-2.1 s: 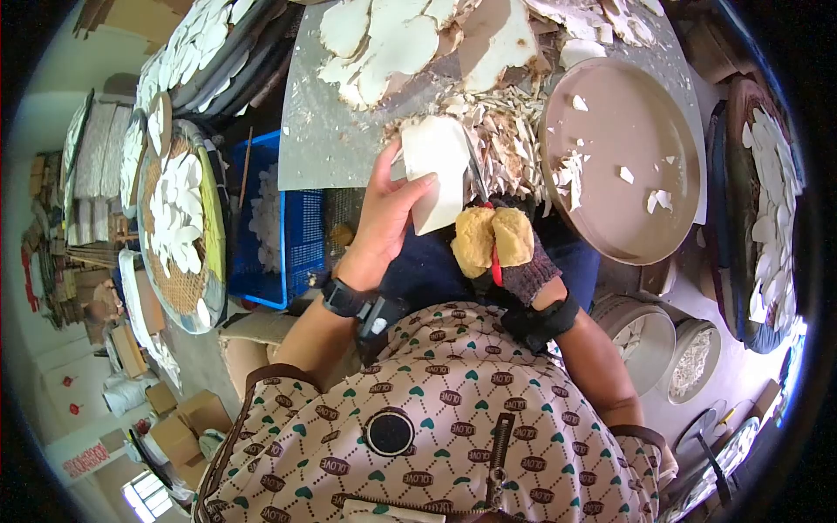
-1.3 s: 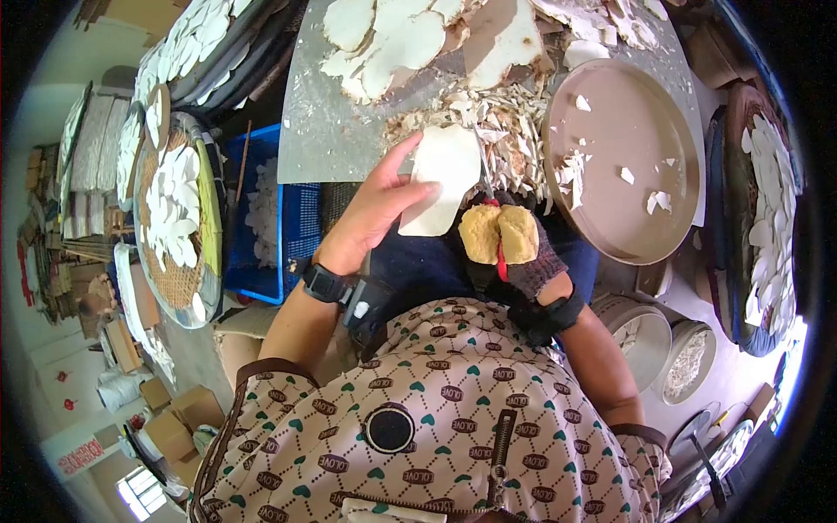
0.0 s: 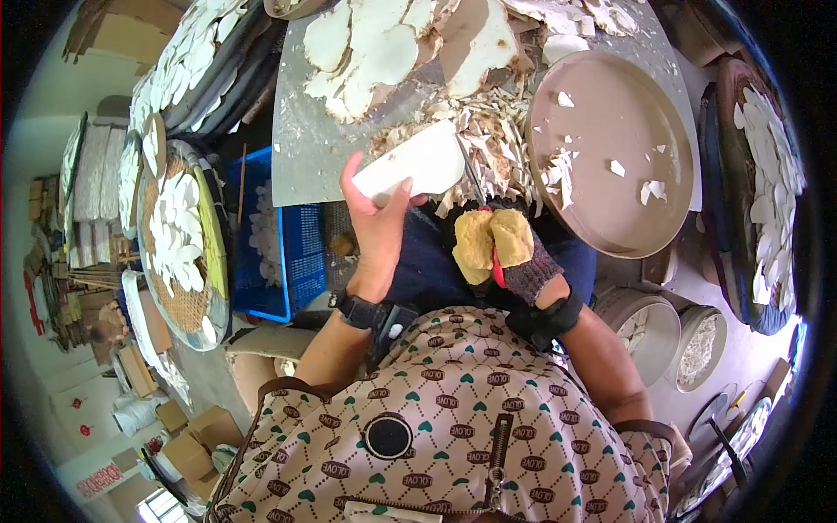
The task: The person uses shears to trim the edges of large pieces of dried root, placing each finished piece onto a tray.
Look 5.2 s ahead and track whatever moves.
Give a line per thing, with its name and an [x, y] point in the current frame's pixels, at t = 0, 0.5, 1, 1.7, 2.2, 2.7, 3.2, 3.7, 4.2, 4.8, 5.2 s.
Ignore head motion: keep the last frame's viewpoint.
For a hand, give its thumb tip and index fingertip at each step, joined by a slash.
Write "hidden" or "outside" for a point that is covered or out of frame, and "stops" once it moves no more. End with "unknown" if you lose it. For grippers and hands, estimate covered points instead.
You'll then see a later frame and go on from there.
shears with padded red handles: [485, 209] [487, 208] [482, 207] [467, 223] [460, 223] [464, 226] [460, 225] [466, 222] [465, 227] [484, 204] [477, 204]
long white root slice: [413, 166] [414, 167] [407, 160] [382, 160] [410, 160] [412, 159] [388, 160] [400, 155] [408, 150] [415, 161] [410, 166]
left hand: [408, 183]/[365, 153] [408, 182]/[372, 144] [397, 173]/[361, 128] [382, 164]/[343, 138] [408, 168]/[388, 133] [405, 163]/[404, 141] [364, 164]/[380, 158] [395, 173]/[378, 130] [412, 168]/[374, 127] [404, 180]/[389, 143] [395, 184]/[388, 147]
right hand: [479, 233]/[467, 228] [478, 230]/[467, 225] [499, 222]/[478, 217] [470, 250]/[458, 243] [482, 236]/[459, 234] [475, 248]/[455, 242] [487, 245]/[464, 242] [472, 253]/[459, 243] [472, 250]/[458, 244] [496, 226]/[475, 219] [498, 220]/[476, 213]

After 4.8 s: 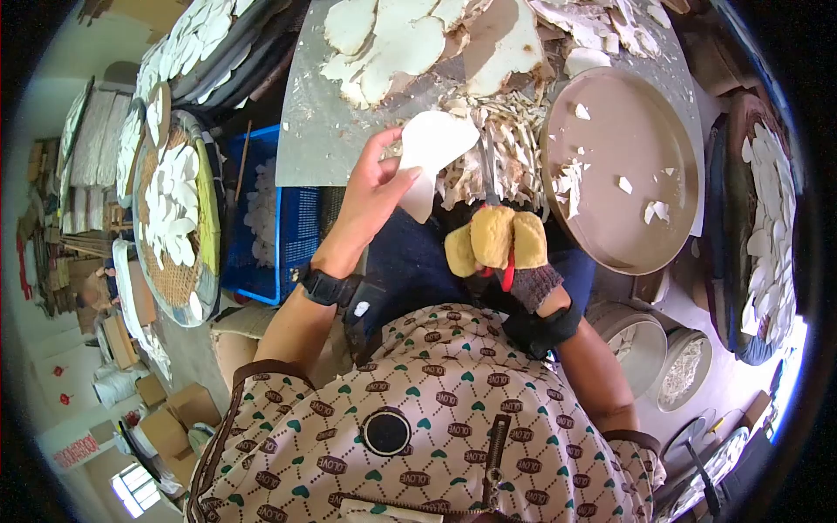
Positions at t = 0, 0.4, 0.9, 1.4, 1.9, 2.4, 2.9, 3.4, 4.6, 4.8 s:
shears with padded red handles: [493, 205] [488, 205] [487, 219] [483, 223] [465, 235] [451, 233] [463, 235] [475, 217] stops
long white root slice: [430, 154] [425, 159] [424, 162] [420, 164] [238, 156] hidden hidden hidden hidden hidden
lobed white root slice: [415, 46] [415, 46] [415, 46] [415, 46] [415, 46] [415, 46] [354, 46] [459, 137] [463, 126] [463, 126]
left hand: [418, 172]/[406, 133] [408, 174]/[405, 137] [401, 168]/[407, 138] [401, 173]/[406, 141] [240, 185]/[234, 165] [375, 89]/[352, 62] [350, 93]/[353, 79] [415, 166]/[424, 150] [420, 164]/[407, 134] [420, 164]/[411, 136]
right hand: [503, 228]/[482, 219] [506, 222]/[486, 213] [490, 246]/[470, 239] [499, 244]/[481, 239] [471, 260]/[465, 258] [461, 262]/[455, 255] [465, 272]/[458, 261] [494, 237]/[474, 232] [482, 230]/[459, 222] [482, 236]/[458, 227]

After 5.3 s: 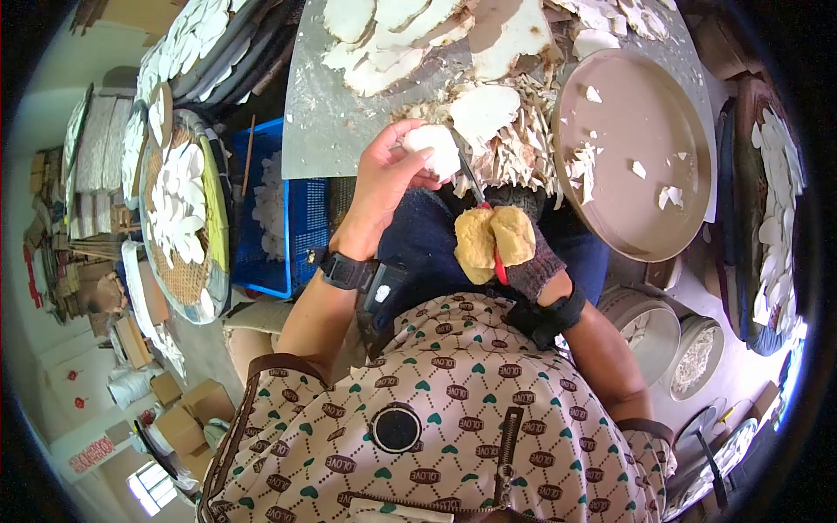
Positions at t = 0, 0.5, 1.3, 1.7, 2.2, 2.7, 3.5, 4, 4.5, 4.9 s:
shears with padded red handles: [484, 205] [485, 203] [487, 196] [482, 200] [479, 196] [462, 224] [506, 209] [532, 205] [569, 216] [577, 223]
lobed white root slice: [484, 111] [484, 111] [484, 111] [484, 111] [484, 111] [484, 111] [428, 102] [522, 135] [615, 156] [631, 180]
small white root piece: [433, 152] [440, 146] [445, 151] [430, 132] [443, 145] hidden hidden hidden hidden hidden
left hand: [433, 152]/[428, 125] [436, 146]/[427, 122] [442, 153]/[441, 130] [431, 138]/[414, 112] [442, 147]/[437, 121] [269, 164]/[264, 144] [406, 106]/[403, 97] [485, 140]/[460, 98] [554, 156]/[542, 108] [563, 171]/[557, 124]
right hand: [484, 231]/[467, 223] [479, 230]/[467, 223] [486, 224]/[471, 216] [474, 232]/[464, 223] [473, 223]/[462, 218] [464, 258]/[459, 237] [502, 238]/[497, 222] [543, 230]/[524, 217] [553, 246]/[544, 233] [565, 248]/[555, 236]

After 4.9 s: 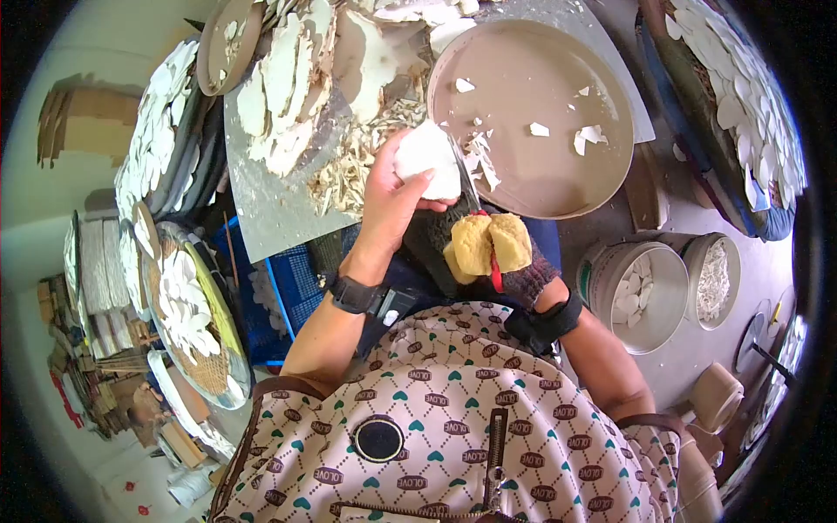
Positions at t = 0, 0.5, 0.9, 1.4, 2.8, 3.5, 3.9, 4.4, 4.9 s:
shears with padded red handles: [479, 212] [480, 218] [495, 223] [477, 228] [360, 243] [355, 248] [340, 248] [384, 243] [398, 238]
lobed white root slice: [428, 161] [439, 187] [447, 189] [406, 178] [290, 245] [266, 241] [278, 233] [320, 216] [345, 208]
left hand: [432, 174]/[417, 135] [443, 199]/[429, 155] [443, 193]/[442, 152] [399, 182]/[385, 156] [301, 239]/[288, 218] [278, 236]/[268, 219] [290, 230]/[284, 209] [327, 210]/[327, 187] [349, 200]/[356, 174]
right hand: [475, 239]/[462, 232] [473, 250]/[462, 236] [483, 263]/[479, 245] [475, 264]/[463, 250] [369, 261]/[363, 264] [358, 271]/[356, 269] [344, 270]/[340, 268] [381, 269]/[379, 260] [395, 266]/[387, 263]

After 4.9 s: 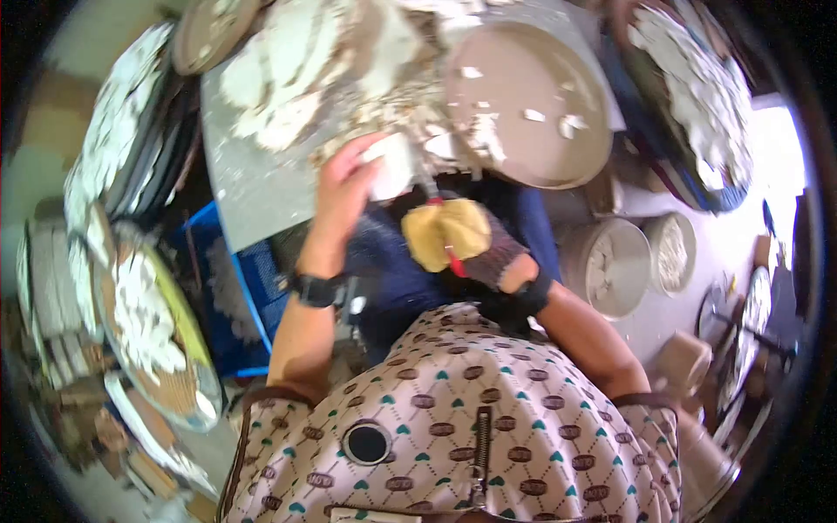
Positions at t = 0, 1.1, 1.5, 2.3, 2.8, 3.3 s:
shears with padded red handles: [434, 200] [505, 212] [486, 210] [427, 222] [421, 217] [429, 222]
left hand: [382, 163]/[386, 139] [435, 158]/[439, 153] [438, 151]/[432, 141] [185, 258]/[171, 255] [257, 111]/[251, 107] [226, 96]/[229, 95]
right hand: [434, 227]/[420, 228] [513, 230]/[501, 229] [490, 227]/[476, 218] [441, 248]/[435, 250] [431, 253]/[424, 241] [440, 247]/[433, 240]

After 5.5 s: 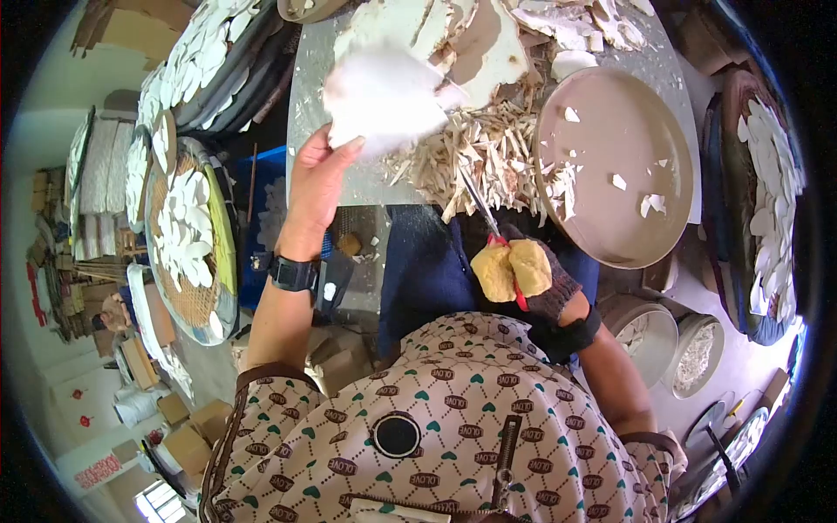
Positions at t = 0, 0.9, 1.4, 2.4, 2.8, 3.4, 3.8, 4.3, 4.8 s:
shears with padded red handles: [497, 237] [480, 224] [482, 224] [504, 231] [500, 231] [505, 239] [506, 246] [492, 243] [496, 244]
broad white root slice: [385, 101] [406, 138] [406, 142] [433, 177] [428, 176] [429, 181] [414, 163] [396, 149] [410, 160]
left hand: [361, 144]/[362, 122] [407, 174]/[357, 138] [415, 177]/[369, 141] [420, 197]/[393, 156] [416, 194]/[395, 149] [414, 194]/[402, 154] [379, 186]/[386, 163] [353, 172]/[379, 160] [365, 176]/[389, 166]
right hand: [517, 248]/[499, 240] [496, 245]/[471, 236] [489, 253]/[472, 240] [507, 249]/[490, 246] [487, 263]/[480, 247] [505, 262]/[490, 254] [508, 261]/[500, 258] [518, 263]/[495, 252] [520, 261]/[494, 257]

